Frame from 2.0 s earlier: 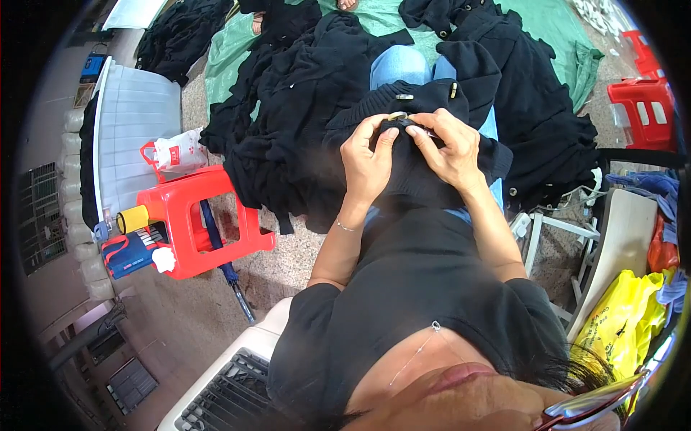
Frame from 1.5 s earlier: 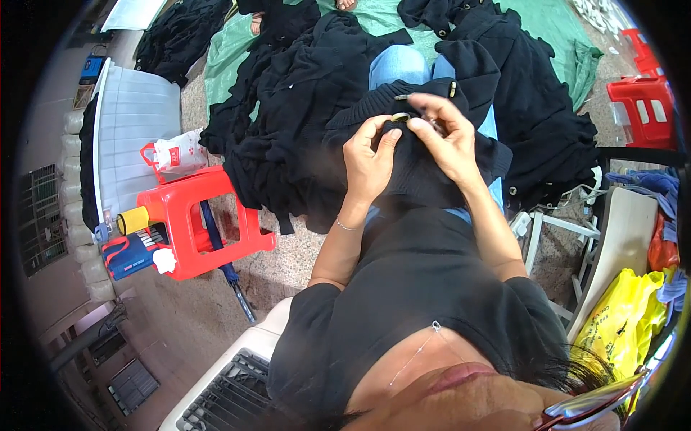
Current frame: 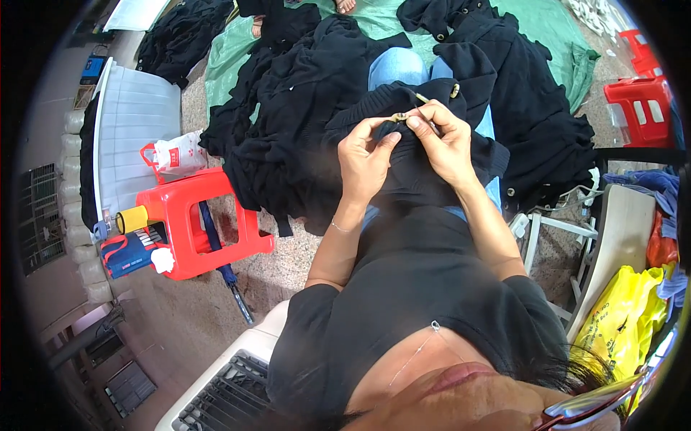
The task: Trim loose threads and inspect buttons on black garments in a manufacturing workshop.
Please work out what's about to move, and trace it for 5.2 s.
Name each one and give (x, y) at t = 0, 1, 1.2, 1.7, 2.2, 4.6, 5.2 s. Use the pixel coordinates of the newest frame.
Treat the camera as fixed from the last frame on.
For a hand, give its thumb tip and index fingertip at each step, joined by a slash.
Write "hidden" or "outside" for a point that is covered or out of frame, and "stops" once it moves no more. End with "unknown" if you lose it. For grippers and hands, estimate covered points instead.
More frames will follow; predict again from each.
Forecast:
black buttoned cardigan: (417, 149) (413, 147) (413, 147) (412, 148) (418, 148) (657, 144) (518, 89)
right hand: (408, 121)/(405, 117) (406, 130)/(414, 122) (406, 128)/(413, 124) (405, 131)/(413, 124) (435, 110)/(436, 99) (665, 173)/(668, 160) (507, 197)/(511, 194)

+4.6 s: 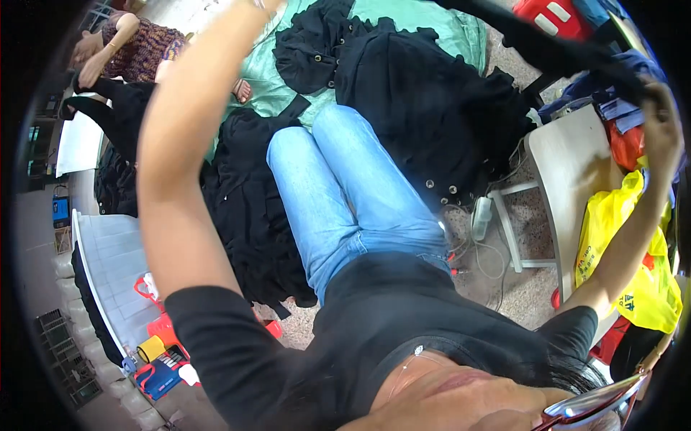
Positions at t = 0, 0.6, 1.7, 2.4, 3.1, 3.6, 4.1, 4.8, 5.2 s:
black buttoned cardigan: (545, 48) (431, 107) stops
black buttoned cardigan: hidden hidden (248, 219) (284, 207) (273, 177) (276, 83) (219, 160) (329, 183) (314, 187)
small thread snips: hidden hidden (350, 184) (373, 155) (410, 109) (334, 40) outside (413, 157) (397, 153)
left hand: outside (327, 135)/(340, 130) (281, 216)/(275, 214) (300, 203)/(299, 200) (205, 41)/(204, 35) unknown
right hand: (576, 66)/(570, 51) (437, 204)/(441, 198) (336, 184)/(341, 199) (397, 237)/(396, 228) (383, 113)/(381, 105) (298, 51)/(306, 14) outside (393, 168)/(405, 141) (371, 155)/(377, 125)

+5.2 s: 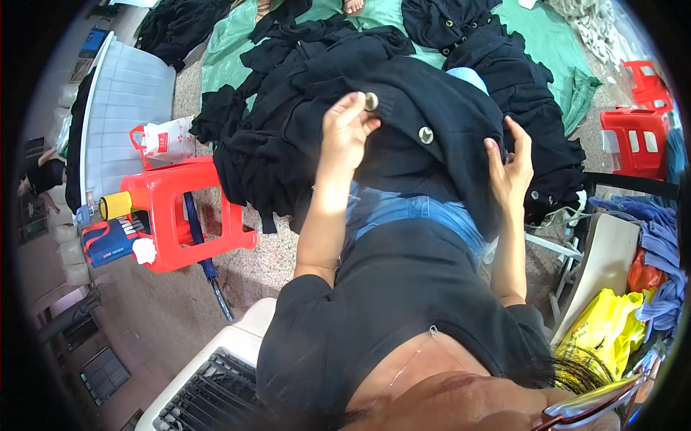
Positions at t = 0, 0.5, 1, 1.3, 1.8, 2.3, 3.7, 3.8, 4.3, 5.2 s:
black buttoned cardigan: (421, 127) (421, 173) (420, 188) (416, 189) (412, 182) (412, 181) (425, 169) (427, 168) (424, 174) (413, 182)
small thread snips: (510, 154) (489, 142) (431, 150) (428, 165) hidden hidden (437, 196) (439, 194) (463, 140) (443, 158)
left hand: (355, 93)/(365, 96) (406, 116)/(406, 118) (411, 139)/(402, 114) (411, 158)/(405, 125) (404, 148)/(398, 134) (403, 146)/(402, 139) (416, 168)/(422, 165) (420, 167)/(426, 164) (428, 150)/(426, 135) (410, 146)/(405, 137)
right hand: (488, 138)/(508, 119) (461, 139)/(461, 134) (424, 139)/(422, 126) (417, 145)/(421, 134) (431, 142)/(432, 140) (420, 145)/(426, 145) (435, 179)/(431, 149) (439, 180)/(435, 151) (439, 132)/(440, 133) (426, 148)/(431, 148)

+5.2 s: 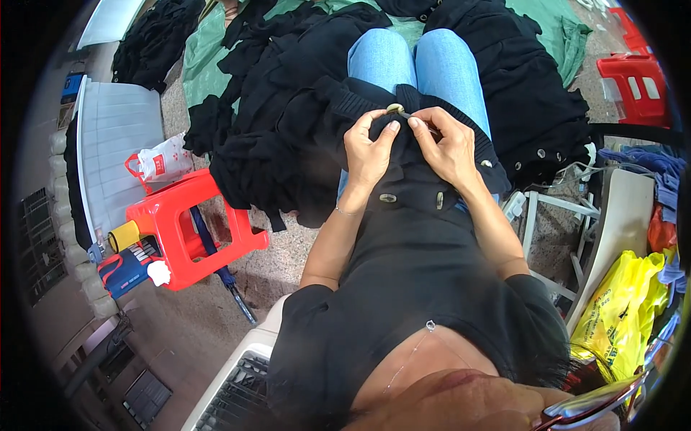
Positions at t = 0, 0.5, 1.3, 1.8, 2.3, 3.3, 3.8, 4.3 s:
small thread snips: (433, 129) (432, 129) (433, 129) (420, 125) (429, 118) (432, 132) (441, 118) (437, 113)
left hand: (396, 122)/(390, 113) (398, 123)/(390, 115) (399, 126)/(390, 116) (398, 125)/(391, 115) (400, 124)/(391, 117) (401, 125)/(393, 117) (402, 127)/(397, 117) (410, 125)/(403, 113)
right hand: (413, 122)/(419, 120) (412, 120)/(419, 118) (415, 121)/(423, 119) (412, 125)/(422, 120) (422, 112)/(427, 109) (415, 121)/(422, 117) (415, 124)/(417, 105) (417, 114)/(413, 111)

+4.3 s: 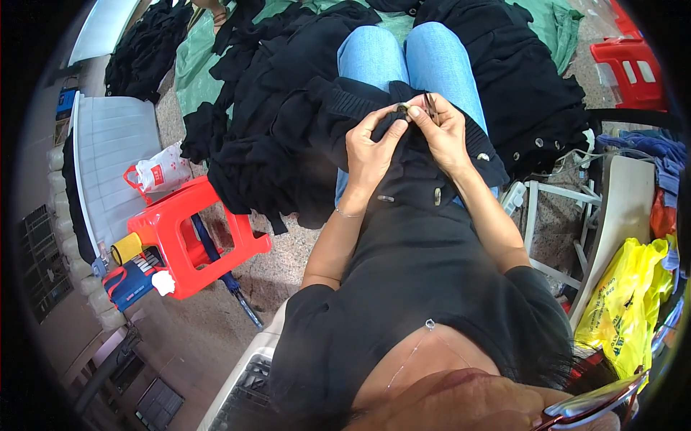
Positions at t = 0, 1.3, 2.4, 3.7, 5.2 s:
black buttoned cardigan: (409, 159) (404, 159) (404, 161) (406, 138) (398, 145)
small thread snips: (431, 108) hidden hidden (479, 62) (435, 112)
left hand: (404, 122)/(396, 110) (390, 124)/(383, 114) (392, 125)/(386, 115) (381, 107)/(391, 99) (393, 114)/(390, 107)

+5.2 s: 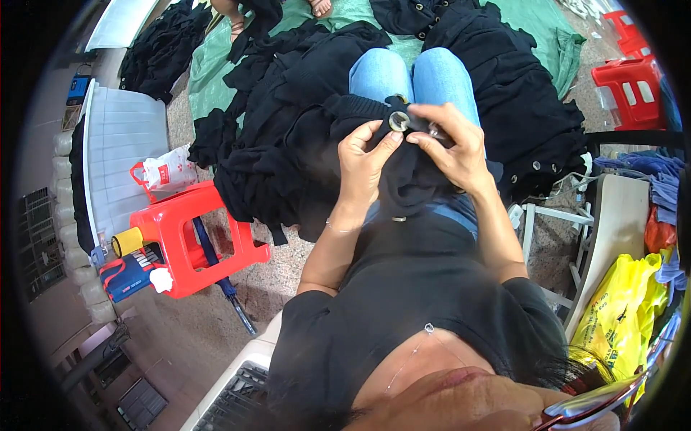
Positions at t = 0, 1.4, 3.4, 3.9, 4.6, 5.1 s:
black buttoned cardigan: (402, 162) (403, 169) (407, 168) (420, 134) (401, 163) (404, 164)
small thread snips: (437, 133) (424, 139) hidden hidden (419, 133) (442, 125)
left hand: (399, 133)/(395, 126) (396, 137)/(391, 125) (396, 137)/(390, 125) (406, 206)/(399, 166) (402, 137)/(398, 123) (399, 131)/(392, 120)
right hand: (416, 130)/(419, 107) (411, 137)/(416, 127) (426, 123)/(422, 119) (516, 127)/(527, 118) (418, 134)/(409, 118) (420, 113)/(414, 111)

